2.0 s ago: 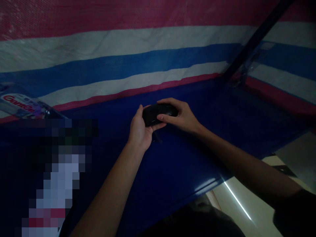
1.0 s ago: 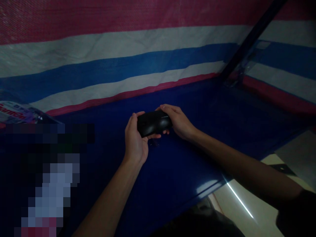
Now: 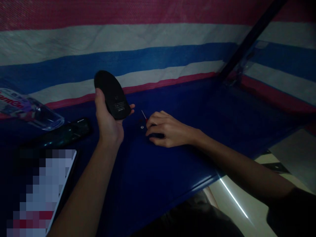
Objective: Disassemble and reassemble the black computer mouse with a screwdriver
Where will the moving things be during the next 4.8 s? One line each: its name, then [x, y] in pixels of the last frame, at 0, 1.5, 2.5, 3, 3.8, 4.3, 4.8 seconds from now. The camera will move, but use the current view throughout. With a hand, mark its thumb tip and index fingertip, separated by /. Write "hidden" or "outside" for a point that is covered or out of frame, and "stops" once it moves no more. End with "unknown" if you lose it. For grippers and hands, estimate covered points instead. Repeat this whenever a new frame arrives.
black computer mouse: [113, 95] [156, 127] [157, 127] [140, 122] [140, 129] [146, 130] [153, 131]
screwdriver with clear and red handle: [148, 122] hidden hidden [160, 129] [158, 111] [157, 94] [154, 88]
small metal screw: [142, 127] [158, 108] hidden hidden hidden hidden hidden
left hand: [99, 90]/[119, 89] [158, 109]/[160, 111] [159, 109]/[161, 112] [135, 100]/[144, 104] [134, 104]/[142, 108] [142, 107]/[148, 110] [149, 109]/[153, 112]
right hand: [151, 140]/[148, 138] [158, 105]/[159, 107] [160, 108]/[159, 99] [150, 117]/[154, 115] [160, 113]/[153, 110] [144, 102]/[146, 99] [142, 107]/[145, 109]

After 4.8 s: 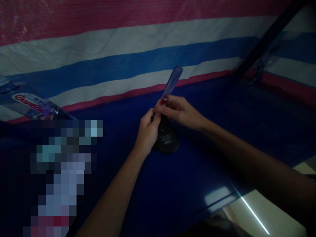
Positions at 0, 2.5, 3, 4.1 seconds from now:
screwdriver with clear and red handle: [168, 90] [158, 88] [171, 92] [179, 86]
right hand: [156, 109]/[159, 111] [172, 109]/[171, 102] [156, 107]/[165, 112] [161, 101]/[169, 105]

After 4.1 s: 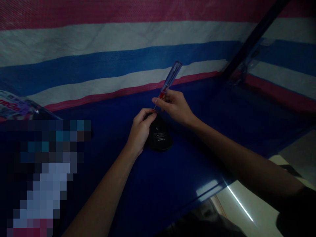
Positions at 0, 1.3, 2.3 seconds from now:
screwdriver with clear and red handle: [167, 84] [161, 90] [162, 92]
left hand: [156, 113]/[157, 114] [151, 108]/[156, 110] [147, 107]/[154, 109]
right hand: [151, 99]/[159, 104] [150, 108]/[152, 112] [149, 109]/[155, 111]

